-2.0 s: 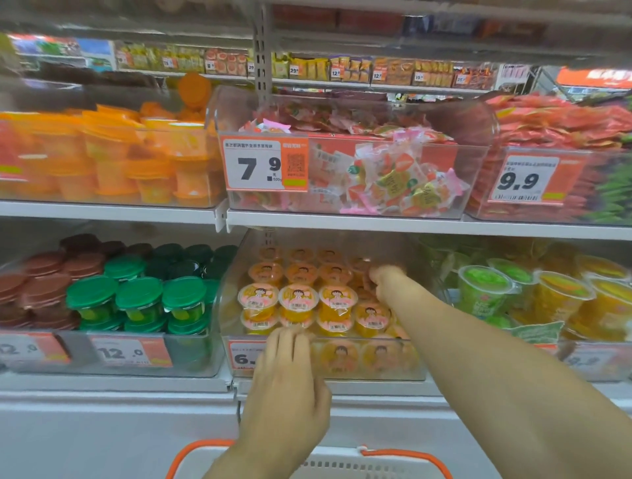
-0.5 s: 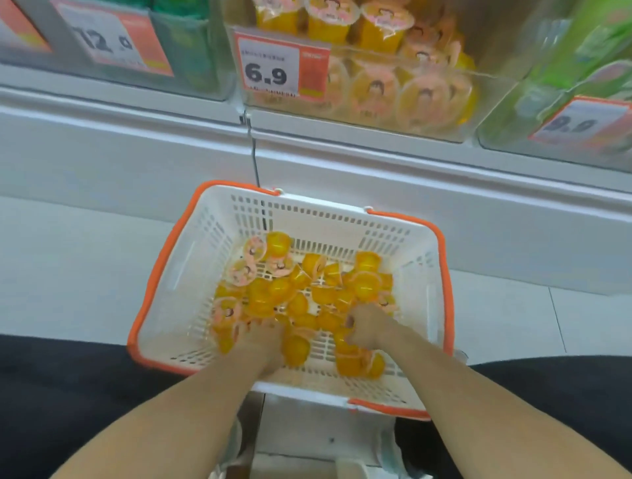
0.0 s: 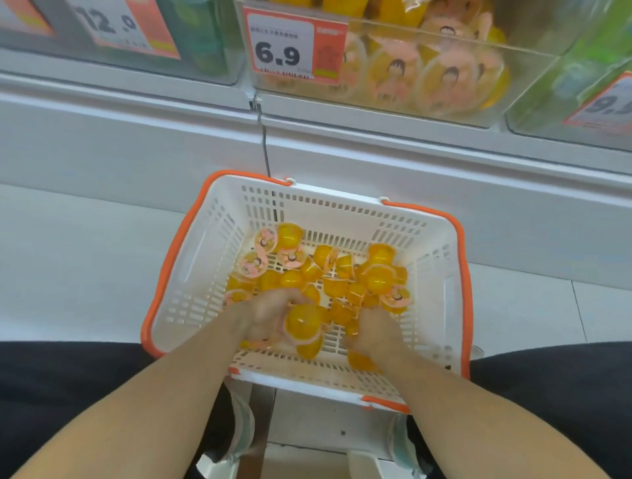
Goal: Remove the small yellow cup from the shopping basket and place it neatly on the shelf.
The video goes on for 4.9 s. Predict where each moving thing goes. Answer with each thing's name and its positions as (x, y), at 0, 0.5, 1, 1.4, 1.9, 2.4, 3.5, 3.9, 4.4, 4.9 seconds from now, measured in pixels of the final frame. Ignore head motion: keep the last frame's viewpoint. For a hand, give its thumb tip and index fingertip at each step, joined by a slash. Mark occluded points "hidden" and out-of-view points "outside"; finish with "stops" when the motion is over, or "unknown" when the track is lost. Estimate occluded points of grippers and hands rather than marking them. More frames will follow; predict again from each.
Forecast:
small yellow jelly cup: (303, 323) (259, 273) (309, 170) (344, 152) (384, 118) (361, 122) (407, 30) outside (439, 55) outside
small yellow jelly cup: hidden hidden (416, 68) (386, 60) outside outside outside stops
left hand: (310, 301)/(316, 307) (297, 264)/(301, 262) (362, 22)/(403, 80) (404, 41)/(417, 69) outside/(428, 22) (355, 17)/(367, 74) (437, 75)/outside outside (405, 54)/(388, 74) (409, 29)/(390, 26)
right hand: (338, 340)/(360, 330) (340, 315)/(360, 307) (410, 113)/(406, 35) (431, 91)/(448, 1) (444, 19)/(460, 2) outside outside/(384, 46) outside/(392, 2) (438, 18)/(423, 93) (430, 25)/(462, 1)

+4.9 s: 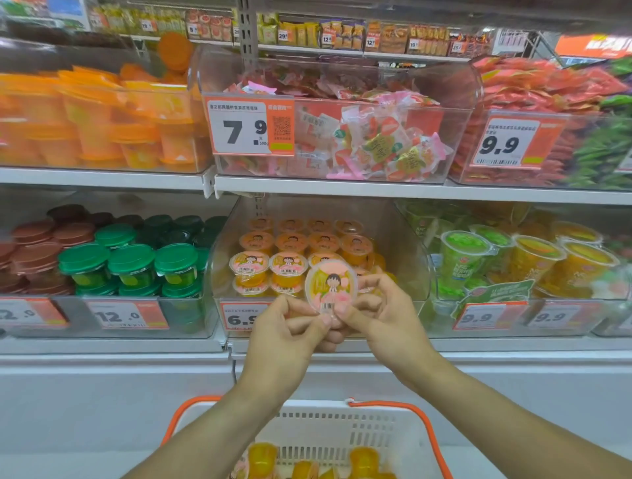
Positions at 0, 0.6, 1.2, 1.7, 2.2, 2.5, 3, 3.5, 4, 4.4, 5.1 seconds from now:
small yellow jelly cup: (332, 286) (361, 272) stops
small yellow jelly cup: hidden hidden hidden hidden hidden outside (305, 374) (335, 350) (315, 335) (242, 269) (239, 282)
small yellow jelly cup: hidden hidden hidden hidden hidden outside (279, 471) (292, 415) (268, 373) (241, 355) (241, 358)
left hand: (325, 316)/(314, 314) (309, 321)/(307, 304) (309, 367)/(306, 354) outside outside outside (310, 441)/(327, 448) (338, 368)/(341, 381) (297, 321)/(306, 341) (243, 316)/(254, 326) (245, 320)/(250, 324)
right hand: (338, 307)/(353, 290) (369, 279)/(384, 273) (338, 311)/(337, 306) outside outside/(367, 476) outside (308, 385)/(298, 360) (319, 395)/(326, 343) (330, 328)/(327, 311) (256, 264)/(254, 251) (250, 273)/(245, 264)

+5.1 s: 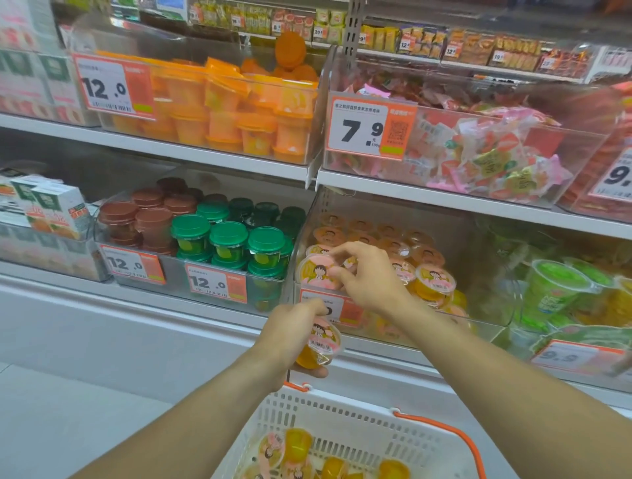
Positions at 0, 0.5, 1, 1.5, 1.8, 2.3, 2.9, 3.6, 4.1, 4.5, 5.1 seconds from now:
small yellow jelly cup: (319, 344) (324, 337) (360, 328) (372, 275) (360, 281) stops
small yellow jelly cup: hidden hidden hidden hidden hidden hidden hidden hidden (343, 408) (362, 338) (374, 310)
small yellow jelly cup: hidden hidden hidden hidden hidden hidden hidden outside (262, 444) (295, 410) (349, 356)
left hand: (327, 310)/(330, 314) (325, 316)/(334, 313) (364, 321)/(348, 295) (343, 307)/(332, 282) (340, 307)/(329, 286) (347, 303)/(347, 296) outside outside (333, 456)/(302, 446) unknown
right hand: (330, 266)/(326, 256) (337, 263)/(339, 254) (371, 330)/(371, 316) (384, 276)/(395, 273) (372, 281)/(382, 283) (402, 269)/(404, 276) outside outside (336, 430)/(346, 394) (356, 392)/(346, 298) (380, 343)/(375, 330)

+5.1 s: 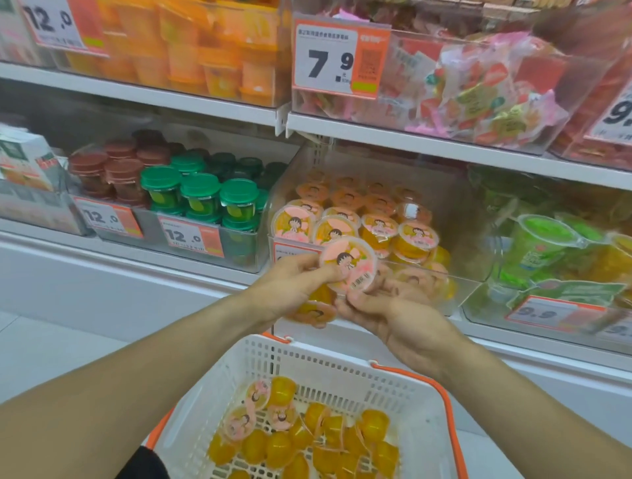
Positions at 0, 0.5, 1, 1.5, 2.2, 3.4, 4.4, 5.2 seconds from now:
small yellow jelly cup: (348, 265) (382, 255) (376, 245) stops
small yellow jelly cup: (314, 306) (330, 302) (339, 305) (349, 301) (442, 240) (446, 262) (446, 262) (440, 264)
small yellow jelly cup: hidden hidden hidden hidden hidden hidden outside (363, 319)
small yellow jelly cup: hidden hidden hidden hidden hidden hidden (244, 450) (315, 350)
left hand: (348, 273)/(345, 276) (359, 261)/(357, 279) (355, 274)/(367, 290) (358, 265)/(378, 287) (371, 314)/(372, 327) (292, 404)/(287, 398) (260, 436)/(267, 443) (360, 325)/(365, 317)
right hand: (346, 295)/(345, 283) (391, 243)/(393, 235) (386, 236)/(390, 230) (402, 226)/(403, 230) (449, 222)/(443, 215) (327, 356)/(326, 357) outside (448, 266)/(446, 261)

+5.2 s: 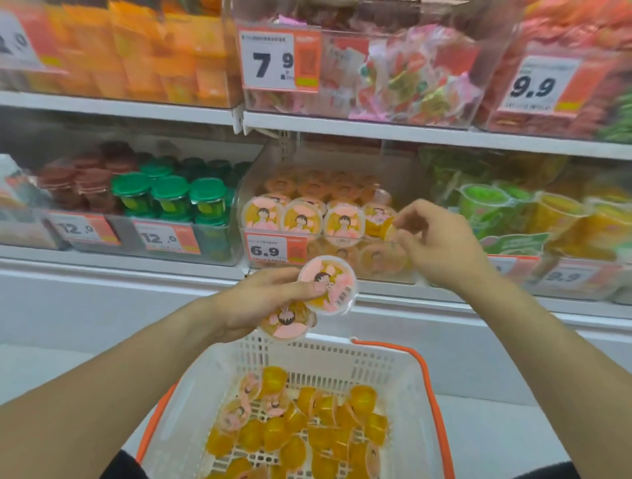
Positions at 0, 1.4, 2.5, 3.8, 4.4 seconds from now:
small yellow jelly cup: (397, 235) (377, 223) stops
small yellow jelly cup: (327, 285) (333, 276) (319, 222) (284, 165) (284, 165)
small yellow jelly cup: (287, 318) (287, 296) (284, 270) (271, 249) (302, 217)
left hand: (324, 290)/(331, 286) (332, 269)/(328, 269) (292, 218)/(309, 225) (270, 238)/(276, 231) (300, 203)/(287, 218)
right hand: (399, 233)/(397, 229) (336, 259)/(337, 250) (315, 225)/(305, 216) (297, 180)/(300, 171) (306, 244)/(307, 216)

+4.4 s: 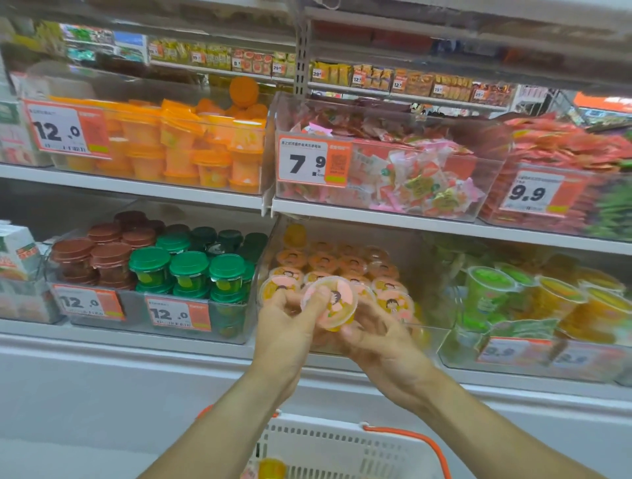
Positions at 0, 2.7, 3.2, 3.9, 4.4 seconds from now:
small yellow jelly cup: hidden outside outside (359, 450) (372, 397)
small yellow jelly cup: hidden outside outside outside (326, 437)
left hand: (329, 288)/(316, 303) outside outside outside (374, 373)/(371, 398)
right hand: (336, 331)/(331, 298) outside outside (383, 474)/(361, 438) (391, 419)/(350, 401)

